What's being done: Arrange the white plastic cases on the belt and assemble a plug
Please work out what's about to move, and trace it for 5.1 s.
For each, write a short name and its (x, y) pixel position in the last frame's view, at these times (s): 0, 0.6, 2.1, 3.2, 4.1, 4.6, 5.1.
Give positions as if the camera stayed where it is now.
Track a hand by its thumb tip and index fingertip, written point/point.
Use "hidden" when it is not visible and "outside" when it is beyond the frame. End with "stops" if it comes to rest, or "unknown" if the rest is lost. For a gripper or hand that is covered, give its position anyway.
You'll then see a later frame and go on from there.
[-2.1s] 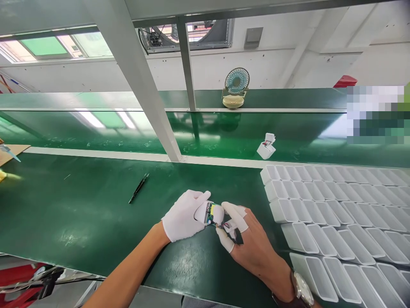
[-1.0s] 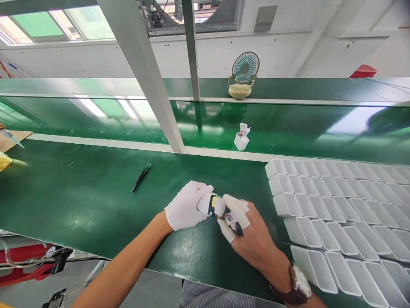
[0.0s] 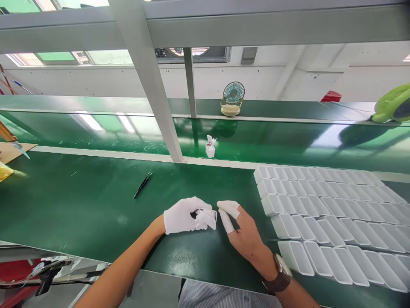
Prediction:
white plastic charger case: (208, 219) (207, 226) (211, 231) (215, 230) (226, 240) (221, 232) (222, 242)
white plug head with wired circuit board: (201, 217) (199, 212) (202, 214) (222, 209) (222, 216) (222, 219) (216, 232)
left hand: (208, 220)/(209, 216) (205, 221)/(204, 212) (208, 223)/(209, 215) (219, 248)/(210, 214) (230, 251)/(220, 217) (217, 240)/(212, 218) (205, 250)/(203, 216)
right hand: (226, 215)/(218, 205) (213, 247)/(207, 243) (216, 247)/(216, 256) (226, 231)/(222, 219) (230, 236)/(221, 228) (230, 245)/(219, 230) (232, 255)/(216, 236)

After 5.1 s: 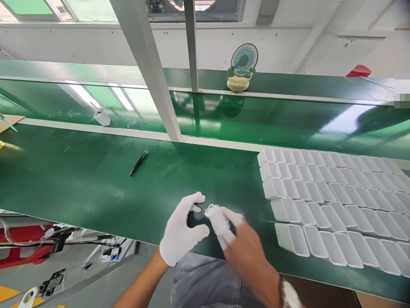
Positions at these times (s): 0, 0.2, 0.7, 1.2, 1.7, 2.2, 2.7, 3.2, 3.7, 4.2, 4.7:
white plastic charger case: (218, 221) (214, 219) (217, 228) (221, 229) (220, 226) (219, 226) (220, 228) (216, 215) (216, 213) (216, 213) (214, 216)
white plug head with wired circuit board: (212, 211) (209, 209) (223, 204) hidden hidden hidden hidden (208, 205) (204, 202) (203, 204) (212, 228)
left hand: (200, 227)/(200, 196) (205, 231)/(205, 196) (227, 231)/(220, 202) (226, 229)/(212, 195) (227, 230)/(208, 194) (222, 227)/(212, 196) (220, 225)/(218, 200) (212, 225)/(200, 189) (206, 206)/(200, 191) (206, 207)/(198, 192) (200, 226)/(208, 227)
right hand: (227, 233)/(212, 216) (227, 231)/(212, 216) (227, 220)/(217, 214) (224, 225)/(217, 221) (225, 224)/(216, 223) (222, 223)/(215, 224) (221, 221)/(212, 222) (224, 223)/(222, 209) (222, 225)/(224, 209) (225, 228)/(219, 213) (222, 227)/(221, 211)

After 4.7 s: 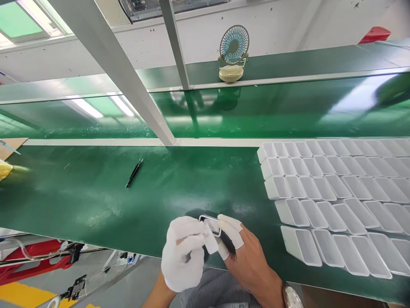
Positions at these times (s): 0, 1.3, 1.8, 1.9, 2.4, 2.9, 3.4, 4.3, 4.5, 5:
white plastic charger case: (211, 227) (210, 226) (210, 225) (210, 225) (210, 225) (213, 228) (209, 225) (222, 236) (219, 237) (222, 233)
white plug head with wired circuit board: (209, 240) (205, 240) (202, 240) (205, 239) (208, 231) (211, 227) (214, 232) (222, 213) (223, 219) (217, 248)
left hand: (197, 239)/(204, 242) (189, 245)/(188, 229) (197, 238)/(205, 229) (197, 239)/(208, 238) (198, 231)/(198, 220) (202, 231)/(198, 214) (194, 225)/(194, 208) (224, 247)/(215, 214) (222, 238)/(219, 214) (207, 224)/(216, 211)
right hand: (221, 237)/(218, 221) (218, 235)/(217, 223) (219, 235)/(217, 222) (219, 235)/(218, 222) (218, 236)/(218, 221) (219, 237)/(218, 219) (221, 237)/(217, 219) (238, 233)/(225, 220) (236, 233)/(223, 234) (236, 233)/(226, 248)

